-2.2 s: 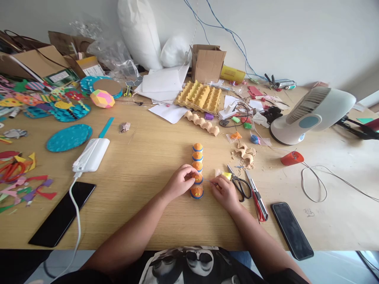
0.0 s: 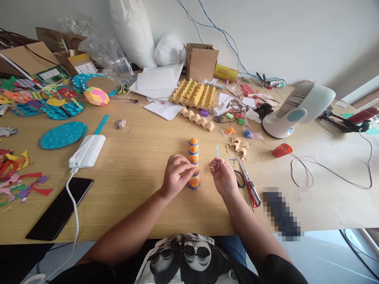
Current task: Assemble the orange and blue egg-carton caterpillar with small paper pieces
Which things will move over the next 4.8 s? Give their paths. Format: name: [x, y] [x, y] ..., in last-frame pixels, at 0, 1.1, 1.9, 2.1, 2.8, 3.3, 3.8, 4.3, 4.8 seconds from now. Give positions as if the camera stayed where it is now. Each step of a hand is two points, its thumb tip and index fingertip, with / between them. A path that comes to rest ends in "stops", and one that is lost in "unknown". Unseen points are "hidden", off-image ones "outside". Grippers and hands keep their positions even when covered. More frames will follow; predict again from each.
thin blue stick tool: [218, 155] [201, 165] stops
left hand: [195, 168]/[197, 168] [198, 174]/[201, 172] [198, 175]/[201, 172] [198, 176]/[200, 175] [199, 176]/[200, 173] [199, 174]/[199, 175] stops
right hand: [220, 160]/[215, 159] [202, 173]/[201, 177] stops

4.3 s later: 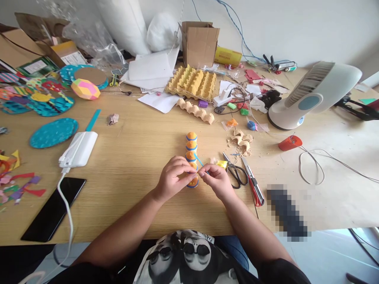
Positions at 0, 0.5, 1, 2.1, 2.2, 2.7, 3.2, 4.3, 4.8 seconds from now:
thin blue stick tool: [199, 160] [198, 162] [198, 164] [200, 174] [200, 174] [198, 175] [197, 175] [196, 173] [196, 172]
left hand: [196, 173]/[196, 172] [196, 174]/[195, 174] [197, 175]/[196, 175] [188, 175]/[190, 174] [184, 177]/[186, 176] [190, 187]/[189, 186] [191, 187]/[191, 187] [186, 182]/[186, 183] [187, 182]/[185, 183]
right hand: [198, 172]/[200, 175] [198, 173]/[200, 175] [198, 173]/[199, 175] [198, 186]/[198, 188] [196, 187]/[196, 189] [195, 186]/[194, 189] [194, 187]/[194, 189] [193, 185]/[193, 184] [193, 184]/[193, 185]

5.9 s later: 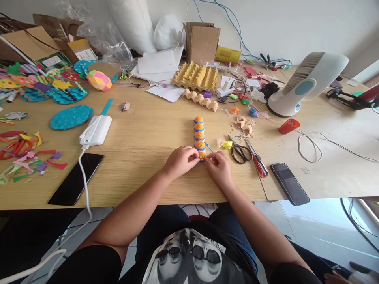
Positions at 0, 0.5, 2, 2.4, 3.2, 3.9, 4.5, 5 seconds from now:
thin blue stick tool: [209, 148] [209, 148] [209, 147] [222, 142] [221, 126] [212, 136] [219, 131] [201, 135]
yellow clay in clear bag: [227, 144] [227, 144] [227, 144] [227, 144] [227, 144] [225, 142] [224, 141] [217, 145]
left hand: [198, 159]/[196, 159] [198, 159]/[197, 159] [197, 158]/[197, 159] [190, 150]/[192, 149] [191, 150]/[194, 148] [192, 150]/[194, 149] [191, 149]/[194, 148] [201, 152]/[202, 148]
right hand: [207, 158]/[206, 159] [206, 160]/[205, 160] [206, 159]/[205, 158] [222, 153]/[219, 148] [224, 134]/[217, 131] [214, 145]/[211, 140] [220, 142]/[217, 134] [213, 148]/[205, 139]

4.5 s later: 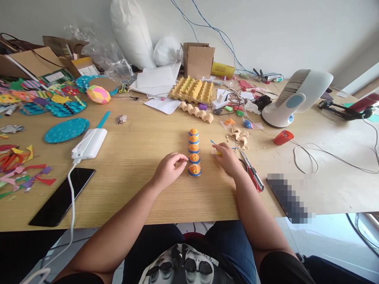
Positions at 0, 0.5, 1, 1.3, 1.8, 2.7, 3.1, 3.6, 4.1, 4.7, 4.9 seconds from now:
thin blue stick tool: [213, 143] [193, 149] [187, 152] [191, 151] [191, 150] [192, 152] [191, 156] [189, 156] [196, 148] [194, 150] [190, 152]
yellow clay in clear bag: [219, 153] [209, 159] [204, 164] [207, 163] [203, 164] [199, 162] [198, 165] [198, 166] [205, 157] [203, 158] [201, 159]
left hand: [184, 162]/[187, 161] [193, 166]/[194, 163] [193, 165]/[195, 166] [193, 167]/[195, 168] [190, 163]/[195, 161] [192, 166]/[195, 163] [192, 166]/[194, 162] [189, 166]/[193, 166] [181, 157]/[181, 157] [185, 159]/[185, 160] [183, 158]/[184, 161]
right hand: [214, 155]/[211, 146] [205, 163]/[197, 153] [198, 171]/[190, 158] [201, 169]/[194, 156] [197, 169]/[191, 160] [196, 168]/[194, 157] [194, 168]/[194, 162] [194, 175]/[192, 162] [200, 162]/[200, 155] [198, 163]/[197, 157] [198, 165]/[195, 160]

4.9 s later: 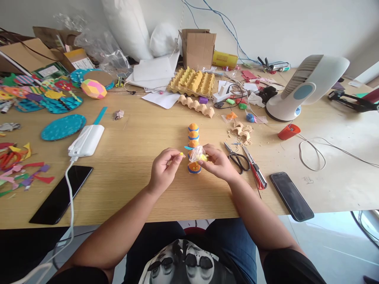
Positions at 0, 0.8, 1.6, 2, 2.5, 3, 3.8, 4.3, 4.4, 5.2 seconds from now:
thin blue stick tool: [189, 148] [188, 149] [188, 155] [188, 154] [200, 145] [210, 145] [212, 150] stops
yellow clay in clear bag: [201, 156] [200, 160] [206, 161] [205, 160] [214, 149] [214, 155] [224, 157] stops
small pinch of yellow clay: [181, 155] [189, 163] hidden hidden [184, 156] [186, 156] [188, 157] [195, 163] stops
left hand: [181, 155]/[183, 158] [191, 165]/[191, 160] [192, 168]/[192, 167] [195, 170]/[194, 164] [183, 157]/[183, 158] [185, 156]/[184, 155] [187, 158]/[187, 155] [193, 165]/[193, 163] [195, 166]/[196, 164] [192, 165]/[195, 166]
right hand: [197, 162]/[195, 157] [193, 167]/[194, 158] [197, 166]/[195, 165] [196, 160]/[195, 164] [207, 148]/[205, 155] [212, 156]/[210, 153] [219, 151]/[214, 150] [195, 163]/[194, 166] [194, 166]/[194, 169] [194, 170]/[192, 168]

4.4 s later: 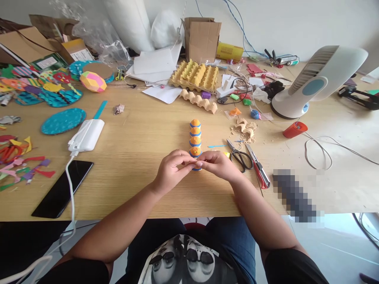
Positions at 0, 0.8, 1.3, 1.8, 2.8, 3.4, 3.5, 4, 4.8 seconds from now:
left hand: [196, 164]/[197, 162] [194, 163]/[197, 163] [193, 163]/[196, 160] [190, 160]/[195, 151] [195, 165]/[198, 161] [194, 165]/[198, 162] [194, 164]/[197, 162] [194, 164]/[198, 161] [198, 167]/[200, 164]
right hand: [196, 163]/[195, 167] [196, 167]/[193, 166] [197, 161]/[197, 161] [201, 154]/[200, 157] [195, 169]/[195, 167] [198, 166]/[195, 168] [199, 165]/[195, 168] [199, 163]/[196, 169] [196, 166]/[198, 169]

